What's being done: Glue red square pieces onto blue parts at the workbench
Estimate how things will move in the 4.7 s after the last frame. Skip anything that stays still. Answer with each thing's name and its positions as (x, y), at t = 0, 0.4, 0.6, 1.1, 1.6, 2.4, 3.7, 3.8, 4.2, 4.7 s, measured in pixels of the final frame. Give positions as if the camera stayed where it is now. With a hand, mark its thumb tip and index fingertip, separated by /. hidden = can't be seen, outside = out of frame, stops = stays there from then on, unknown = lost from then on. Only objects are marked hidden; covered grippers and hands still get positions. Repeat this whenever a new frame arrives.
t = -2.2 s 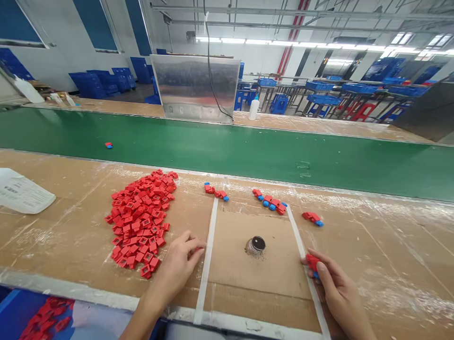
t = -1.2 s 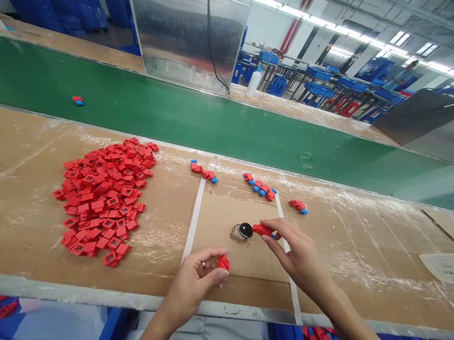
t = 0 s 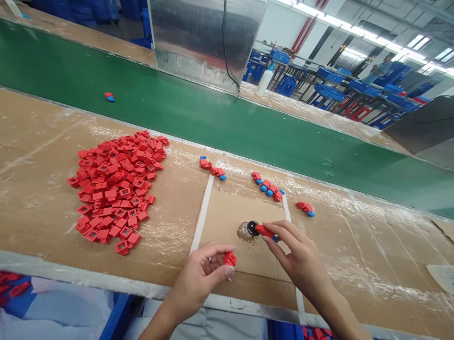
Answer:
red part with blue tip: (267, 232) (269, 228) (268, 229) (278, 224) (248, 252) (238, 265) (241, 273) (242, 273) (326, 223) (331, 216)
red square piece: (230, 259) (230, 258) (227, 256) (226, 255) (229, 260) (228, 263) (231, 271) (231, 270) (319, 219) (323, 213)
left hand: (234, 267)/(236, 249) (234, 268)/(235, 249) (231, 265)/(232, 246) (230, 262)/(230, 245) (235, 269)/(236, 250) (233, 272)/(240, 254) (232, 276)/(236, 289) (234, 274)/(237, 285) (167, 250)/(167, 236) (131, 246)/(134, 237)
right hand: (268, 237)/(263, 228) (269, 234)/(264, 222) (267, 232)/(264, 221) (275, 229)/(273, 217) (253, 257)/(247, 243) (243, 272)/(234, 266) (245, 277)/(241, 285) (243, 276)/(240, 285) (327, 224)/(324, 223) (284, 201)/(273, 192)

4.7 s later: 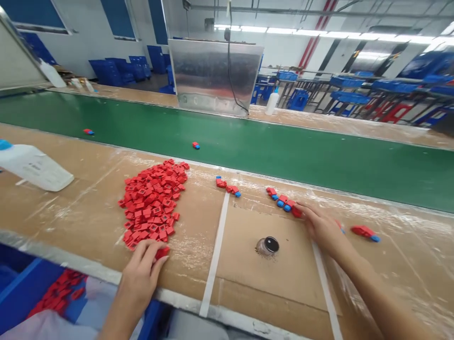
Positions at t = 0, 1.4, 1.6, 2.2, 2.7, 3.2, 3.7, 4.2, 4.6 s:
red part with blue tip: (297, 212) (307, 239) (309, 237) (285, 243) (283, 244) (282, 245) (285, 240) (286, 242) (261, 266)
red square piece: (162, 252) (200, 260) (204, 266) (257, 276) (252, 280) (250, 277) stops
left hand: (163, 255)/(165, 248) (200, 273)/(210, 262) (205, 269)/(210, 255) (262, 281)/(261, 267) (256, 286)/(253, 271) (253, 282)/(249, 269) stops
right hand: (304, 216)/(292, 206) (306, 242)/(307, 243) (309, 242)/(307, 231) (288, 248)/(281, 236) (285, 250)/(279, 239) (285, 251)/(279, 238) (287, 245)/(282, 234) (288, 249)/(283, 238) (265, 276)/(261, 264)

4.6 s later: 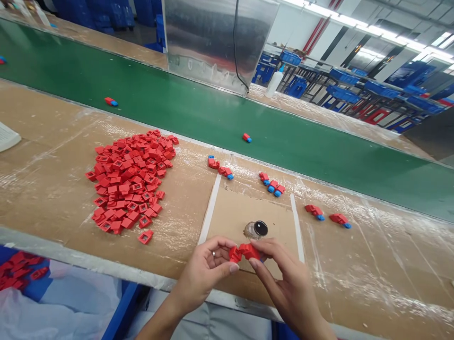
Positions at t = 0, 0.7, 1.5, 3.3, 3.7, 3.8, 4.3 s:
red part with blue tip: (252, 251) (246, 264) (244, 263) hidden hidden (340, 231) (340, 231)
red square piece: (235, 254) (236, 261) (236, 264) hidden hidden (330, 230) (330, 230)
red part with blue tip: (247, 138) (247, 138) (247, 138) (282, 152) (303, 205) (307, 234) (313, 259)
red square piece: (145, 237) (145, 237) (145, 237) hidden (194, 232) (199, 232) (235, 257)
left hand: (240, 264)/(237, 249) (242, 273)/(245, 261) (240, 273)/(243, 276) unknown
right hand: (254, 259)/(250, 248) (250, 270)/(245, 270) (251, 270)/(242, 269) (278, 154)/(280, 152) (304, 202)/(296, 200) (309, 230)/(299, 224) (313, 257)/(302, 244)

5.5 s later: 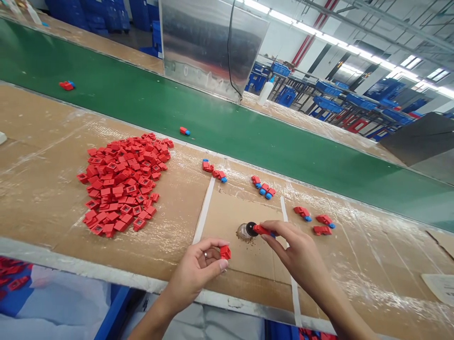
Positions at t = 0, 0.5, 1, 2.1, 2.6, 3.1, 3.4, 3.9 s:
red part with blue tip: (265, 230) (263, 232) (266, 228) (268, 224) (241, 254) (236, 259) (231, 264) (241, 259)
red square piece: (225, 252) (225, 252) (224, 252) (226, 254) (227, 255) (228, 256) (224, 262) (225, 259)
left hand: (228, 260)/(228, 246) (228, 261)/(228, 245) (228, 261)/(228, 246) (228, 263)/(228, 248) (229, 265)/(231, 249) (229, 265)/(232, 251) (227, 270)/(232, 259) (232, 270)/(233, 250)
right hand: (265, 234)/(262, 230) (264, 234)/(260, 231) (268, 231)/(264, 225) (270, 231)/(268, 223) (245, 261)/(242, 249) (240, 264)/(236, 258) (237, 269)/(231, 269) (242, 268)/(240, 262)

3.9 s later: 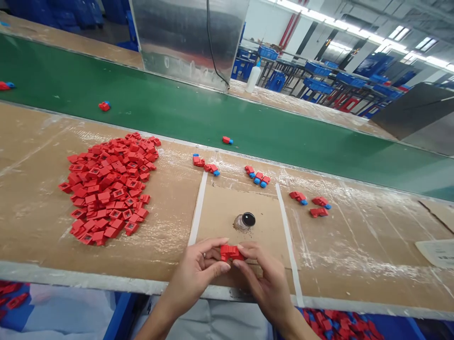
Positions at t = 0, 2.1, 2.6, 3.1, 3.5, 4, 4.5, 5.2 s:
red part with blue tip: (236, 252) (328, 226) stops
red square piece: (225, 252) (319, 224) stops
red part with blue tip: (227, 141) (255, 134) (302, 147) (284, 216) (270, 219) (261, 221) (257, 221) (261, 215)
red square piece: hidden hidden (210, 230) (220, 245) (218, 248) (219, 249) (218, 248) (221, 251)
right hand: (240, 260)/(237, 255) (248, 147)/(246, 143) (283, 167)/(277, 162) (270, 221)/(264, 215) (263, 222)/(257, 217) (261, 223)/(255, 219) (263, 221)/(258, 215) (272, 217)/(268, 208)

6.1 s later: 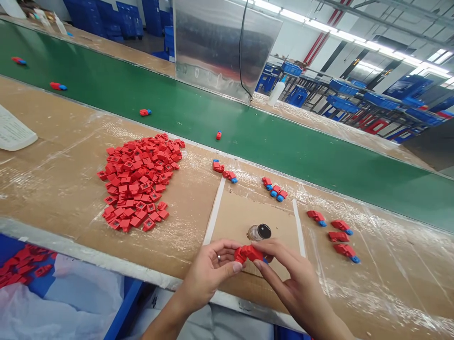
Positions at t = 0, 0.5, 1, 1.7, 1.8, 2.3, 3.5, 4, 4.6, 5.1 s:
red part with blue tip: (255, 253) (253, 259) (248, 265) (252, 264) (251, 264) (287, 264) hidden hidden (349, 230) (349, 230)
red square piece: (240, 255) (240, 258) (239, 264) (243, 262) (242, 263) (273, 263) hidden hidden (340, 224) (340, 224)
red part with blue tip: (219, 136) (219, 136) (219, 136) (219, 136) (219, 136) (219, 136) (267, 150) (334, 234) (320, 239) (298, 228)
red square piece: hidden hidden hidden hidden hidden hidden hidden (183, 229) (189, 242) (247, 253)
left hand: (246, 265)/(245, 250) (245, 267)/(247, 252) (244, 274)/(251, 260) (246, 272)/(249, 280) (246, 274)/(249, 283) (216, 251)/(217, 232) (165, 224)/(185, 214) (172, 242)/(189, 232) (191, 248)/(195, 239) (250, 258)/(245, 241)
right hand: (258, 261)/(253, 251) (257, 264)/(249, 259) (253, 271)/(244, 270) (257, 276)/(246, 271) (256, 279)/(244, 272) (291, 271)/(281, 257) (266, 152)/(264, 151) (315, 236)/(316, 232) (304, 236)/(305, 234) (290, 232)/(284, 220)

